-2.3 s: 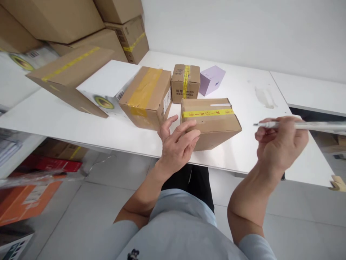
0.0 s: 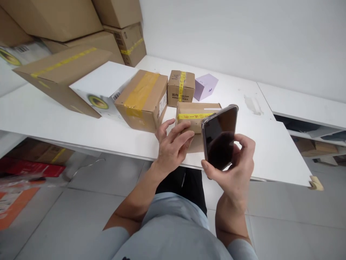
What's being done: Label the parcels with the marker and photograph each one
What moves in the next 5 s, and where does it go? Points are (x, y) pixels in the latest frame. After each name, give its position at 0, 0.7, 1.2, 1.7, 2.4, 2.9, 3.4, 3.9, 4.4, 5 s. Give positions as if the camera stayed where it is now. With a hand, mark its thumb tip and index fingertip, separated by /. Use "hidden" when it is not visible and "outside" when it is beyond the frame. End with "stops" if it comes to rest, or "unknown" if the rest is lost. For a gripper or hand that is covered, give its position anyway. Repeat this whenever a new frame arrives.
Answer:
black smartphone: (220, 139) (212, 136) (258, 148) (252, 159) (253, 162) stops
plain cardboard box with narrow yellow tape: (195, 123) (189, 119) (202, 126) (202, 126) (178, 125) (203, 118) (214, 109) (217, 94) (222, 85) (228, 90)
left hand: (189, 137)/(193, 135) (188, 138)/(194, 135) (189, 137)/(193, 135) (189, 137)/(193, 135) (165, 140)/(158, 135) (188, 142)/(186, 135) (200, 147)/(203, 137) (189, 148)/(193, 144) (190, 149)/(193, 146) (190, 148)/(191, 147)
right hand: (202, 159)/(229, 136) (198, 154)/(225, 130) (241, 150)/(265, 145) (243, 158)/(259, 163) (198, 149)/(206, 132) (217, 120)/(222, 112) (209, 118)/(216, 109) (216, 98)/(221, 89) (205, 87)/(205, 80) (203, 90)/(200, 85)

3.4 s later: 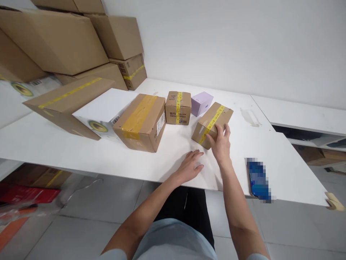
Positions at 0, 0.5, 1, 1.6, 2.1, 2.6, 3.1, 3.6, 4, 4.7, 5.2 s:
plain cardboard box with narrow yellow tape: (212, 124) (214, 109) (218, 101) (225, 105) stops
small printed Centrum cardboard box: (178, 108) (178, 108) (178, 108) (178, 108) (179, 107) (196, 134) (195, 144) (190, 150) (187, 157) (190, 150) (193, 154)
left hand: (201, 165)/(203, 154) (190, 166)/(194, 161) (191, 167)/(193, 164) (191, 167)/(192, 165) (185, 160)/(187, 155) (182, 145)/(178, 135) (183, 168)/(174, 149) (177, 169)/(174, 156) (165, 160)/(167, 150) (171, 163)/(171, 151) (172, 165)/(167, 147)
right hand: (208, 135)/(214, 125) (213, 114)/(217, 105) (202, 104)/(201, 97) (200, 106)/(197, 102) (171, 111)/(175, 100) (193, 146)/(196, 129) (217, 145)/(215, 137) (204, 177)/(209, 160) (189, 192)/(203, 170) (200, 175)/(208, 157) (208, 171)/(212, 156)

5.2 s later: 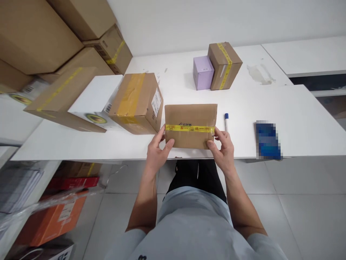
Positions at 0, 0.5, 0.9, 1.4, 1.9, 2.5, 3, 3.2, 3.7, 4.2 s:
white marker with blue cap: (227, 125) (227, 125) (227, 125) (227, 125) (227, 125) (227, 127) (234, 122) (251, 128) (239, 134) (236, 127)
left hand: (172, 140)/(164, 125) (178, 140)/(166, 123) (180, 145)/(168, 125) (171, 134)/(165, 123) (169, 129)/(160, 116) (175, 126)/(169, 116) (167, 123)/(167, 115) (192, 148)/(184, 126) (183, 131)/(176, 118) (186, 124)/(183, 111)
right hand: (209, 140)/(211, 125) (204, 139)/(208, 122) (202, 145)/(206, 128) (206, 137)/(207, 125) (206, 142)/(209, 122) (225, 126)/(231, 126) (232, 125)/(233, 132) (243, 124)/(244, 131) (233, 128)/(228, 117) (230, 121)/(228, 112)

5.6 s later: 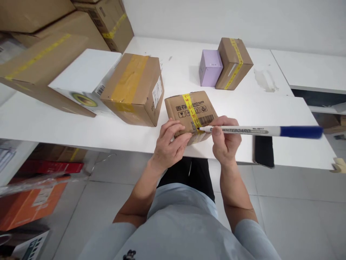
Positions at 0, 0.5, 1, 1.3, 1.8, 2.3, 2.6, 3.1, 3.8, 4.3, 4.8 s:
white marker with blue cap: (257, 131) (231, 130) (227, 131) (273, 123) (231, 129) stops
black smartphone: (264, 149) (264, 149) (264, 149) (264, 149) (264, 149) (264, 144) (262, 147) (231, 166) (198, 156) (196, 155) (195, 153)
left hand: (186, 138)/(191, 137) (185, 138)/(188, 138) (185, 138)/(188, 138) (186, 137)/(187, 137) (184, 138)/(187, 137) (184, 138)/(188, 136) (185, 138)/(188, 136) (184, 139)/(187, 137) (187, 146)/(187, 135) (186, 146)/(187, 135) (184, 142)/(186, 136)
right hand: (214, 128)/(211, 128) (200, 131)/(199, 131) (201, 129)/(200, 129) (246, 119)/(243, 122) (228, 132)/(235, 135) (250, 145)/(276, 142) (253, 147)/(278, 145) (216, 174)/(228, 148) (188, 161)/(209, 140) (186, 159)/(209, 137) (186, 157)/(208, 135)

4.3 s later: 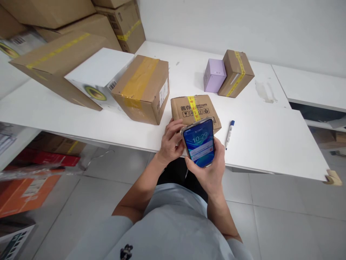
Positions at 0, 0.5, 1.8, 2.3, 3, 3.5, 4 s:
white marker with blue cap: (229, 134) (229, 134) (229, 134) (229, 134) (232, 130) (222, 129) (210, 112)
black smartphone: (200, 144) (199, 143) (269, 151) (271, 150) (271, 154) stops
small printed Centrum cardboard box: (195, 115) (195, 115) (196, 118) (196, 118) (195, 119) (195, 114) (191, 92)
left hand: (188, 143)/(189, 133) (186, 140)/(188, 134) (186, 136)/(190, 134) (186, 137)/(189, 134) (184, 137)/(187, 133) (180, 139)/(183, 138) (182, 124)/(179, 112)
right hand: (187, 156)/(209, 136) (187, 154)/(209, 134) (255, 152)/(276, 152) (260, 148)/(276, 152) (228, 132)/(229, 131) (213, 129)/(211, 126) (203, 115)/(205, 109)

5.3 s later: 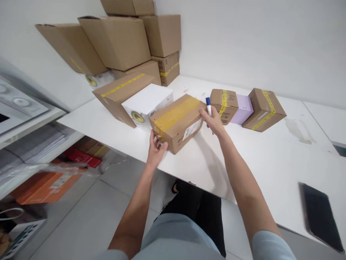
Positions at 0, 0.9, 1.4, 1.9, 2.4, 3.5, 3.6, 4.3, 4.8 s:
white marker with blue cap: (210, 112) (301, 199) (284, 178) (290, 181) (287, 188) (298, 229) (301, 231) (298, 223) (290, 222)
long cardboard box with wide amber tape: (178, 123) (243, 158) (238, 160) (239, 162) (227, 167) (220, 164) (222, 162) (220, 160) (218, 159)
left hand: (167, 143)/(153, 129) (202, 159)/(201, 146) (217, 182)/(210, 151) (213, 176)/(204, 144) (194, 146)/(199, 151) (180, 163)/(180, 148) (180, 164)/(180, 147) (188, 165)/(181, 149) (185, 162)/(177, 147)
right hand: (204, 113)/(207, 113) (284, 171)/(280, 175) (282, 156)/(277, 159) (286, 157)/(275, 157) (273, 169)/(265, 163) (255, 198)/(257, 182) (256, 199)/(258, 183) (256, 189)/(254, 183) (250, 186)/(252, 177)

